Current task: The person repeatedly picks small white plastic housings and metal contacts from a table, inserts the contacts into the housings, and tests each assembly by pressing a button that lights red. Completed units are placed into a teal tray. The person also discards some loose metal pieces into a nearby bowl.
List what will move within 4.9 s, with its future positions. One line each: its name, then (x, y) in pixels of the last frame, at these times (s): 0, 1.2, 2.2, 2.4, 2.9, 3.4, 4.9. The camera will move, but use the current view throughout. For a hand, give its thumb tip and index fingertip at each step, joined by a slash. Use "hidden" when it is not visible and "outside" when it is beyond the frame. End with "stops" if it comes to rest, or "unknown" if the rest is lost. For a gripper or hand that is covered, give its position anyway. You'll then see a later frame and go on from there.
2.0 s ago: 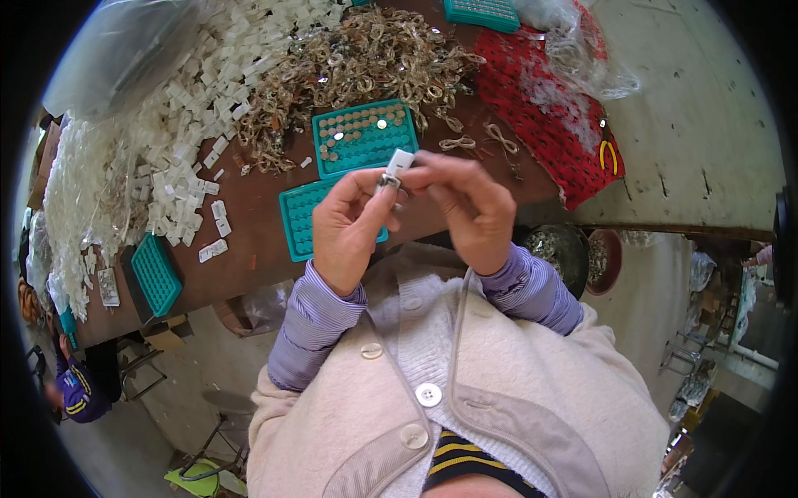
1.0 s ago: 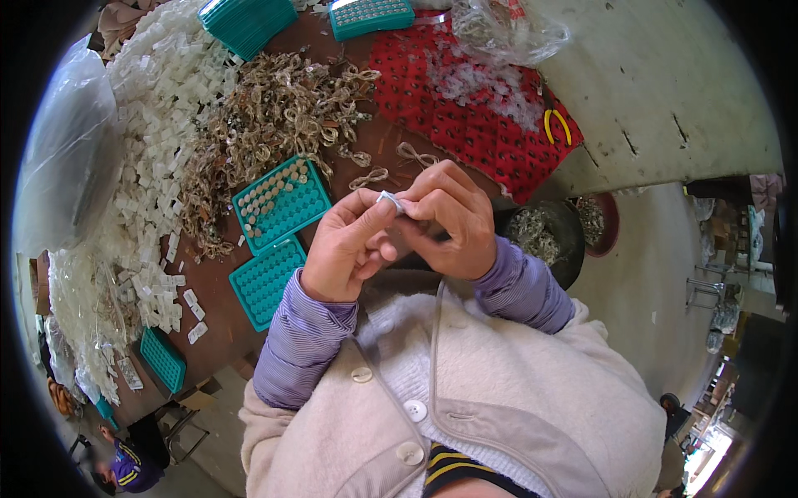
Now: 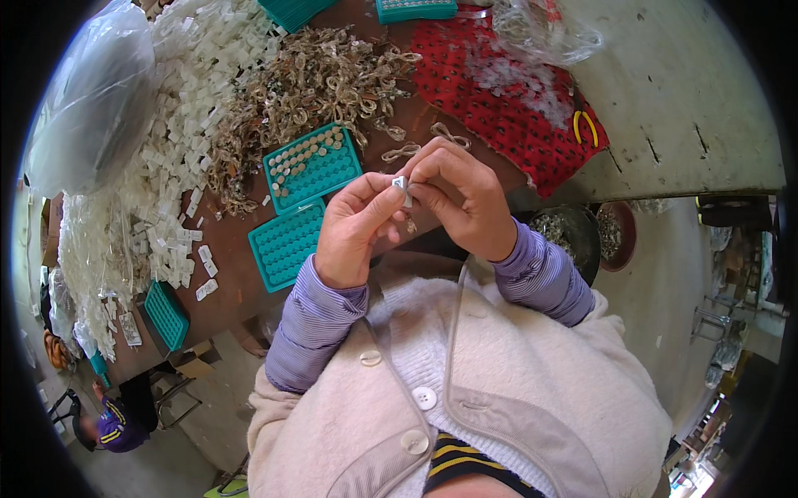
white plastic housing: (400, 184) (327, 229) hidden hidden hidden (285, 243) hidden
white plastic housing: (207, 261) (207, 261) (207, 261) (217, 247) (300, 219) (306, 206) (262, 216)
coiled LED wire with contacts: (410, 225) hidden hidden hidden hidden hidden (287, 293)
coiled LED wire with contacts: (400, 153) (394, 191) (358, 213) (342, 241) (339, 228) (336, 215) (316, 237)
left hand: (391, 189)/(402, 184) (360, 204)/(359, 193) (222, 246)/(200, 245) (225, 248)/(213, 246) (281, 217)/(298, 196) (318, 227)/(300, 212) (266, 230)/(274, 227)
right hand: (413, 189)/(418, 183) (376, 223)/(389, 153) (344, 211)/(341, 207) (322, 231)/(317, 232) (340, 219)/(345, 218) (343, 216)/(347, 219) (306, 216)/(303, 205)

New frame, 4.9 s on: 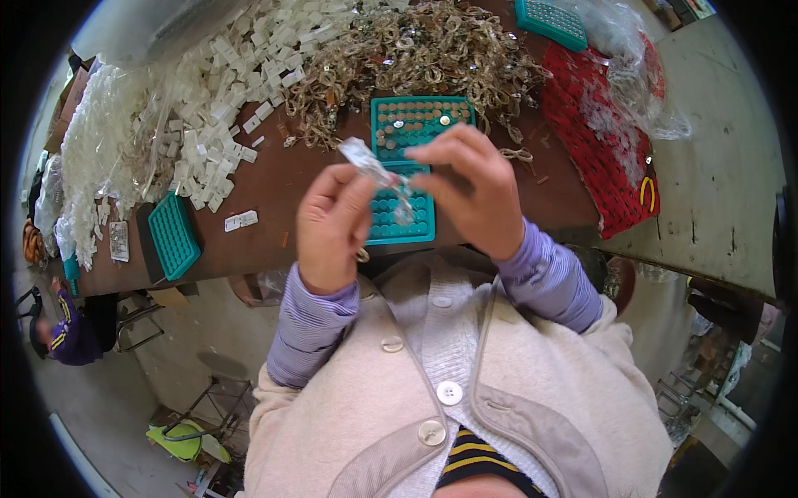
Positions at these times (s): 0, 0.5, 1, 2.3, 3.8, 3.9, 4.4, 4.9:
white plastic housing: (364, 159) (346, 145) (419, 156) (423, 166) (511, 176) (524, 184) (540, 189) (509, 210)
coiled LED wire with contacts: (362, 254) (344, 241) hidden hidden (472, 240) (484, 247) (471, 253) (457, 260)
coiled LED wire with contacts: (403, 203) (371, 189) hidden (428, 196) (507, 200) (517, 208) (513, 188) (501, 231)
left hand: (362, 177)/(368, 177) (340, 166)/(348, 152) (420, 193)/(412, 161) (412, 182)/(421, 170) (498, 177)/(506, 163) (511, 187)/(520, 172) (535, 203)/(538, 173) (490, 200)/(503, 188)
right hand: (416, 178)/(419, 167) (390, 151)/(387, 145) (432, 175)/(428, 166) (447, 165)/(447, 137) (606, 170)/(610, 168) (599, 165)/(604, 162) (544, 192)/(549, 192) (526, 212)/(541, 213)

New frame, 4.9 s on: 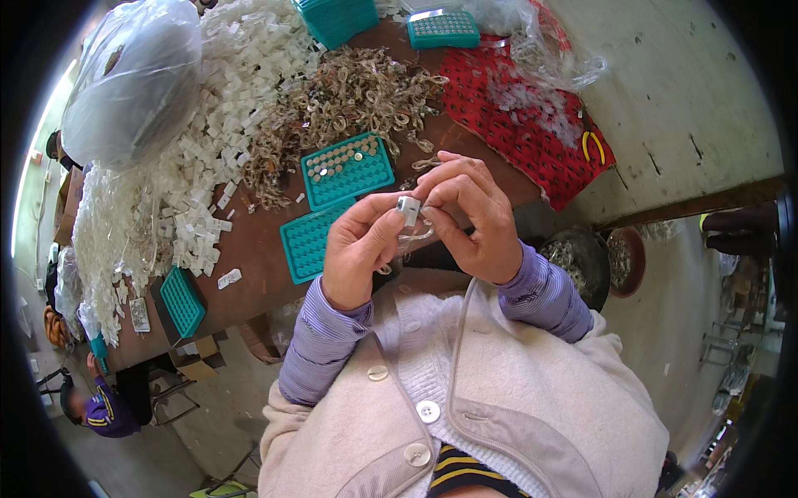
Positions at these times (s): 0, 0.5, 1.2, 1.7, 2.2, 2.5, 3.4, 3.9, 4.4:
white plastic housing: (408, 210) (353, 216) (342, 232) (306, 255) (275, 275) (318, 249) (312, 259) (321, 250) (323, 241)
white plastic housing: (229, 279) (229, 279) (229, 279) (229, 279) (292, 260) (332, 220) (328, 228) (342, 219) (276, 197)
coiled LED wire with contacts: (418, 233) (362, 246) hidden hidden hidden hidden hidden (349, 283) (301, 264)
coiled LED wire with contacts: (425, 163) (425, 163) (392, 210) (379, 216) (312, 261) (358, 214) (357, 238) (372, 231) (320, 226)
left hand: (395, 209)/(411, 195) (327, 192)/(366, 195) (380, 217)/(375, 200) (269, 263)/(252, 233) (301, 264)/(300, 249) (351, 233)/(338, 213) (339, 241)/(336, 234) (348, 230)/(350, 224) (270, 210)/(285, 196)
right hand: (426, 207)/(434, 203) (428, 192)/(422, 171) (413, 209)/(415, 204) (371, 219)/(366, 216) (323, 257)/(321, 257) (366, 213)/(366, 215) (367, 239)/(365, 236) (373, 234)/(376, 225) (342, 170)/(336, 167)

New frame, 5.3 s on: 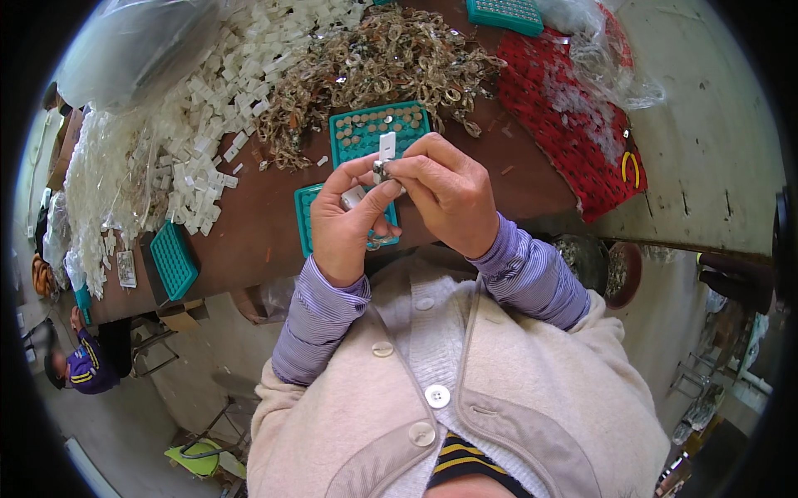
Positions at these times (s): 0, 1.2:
white plastic housing: (385, 156) (315, 155)
left hand: (390, 184)/(382, 160) (322, 168)/(334, 159)
right hand: (399, 177)/(395, 169) (368, 135)/(364, 130)

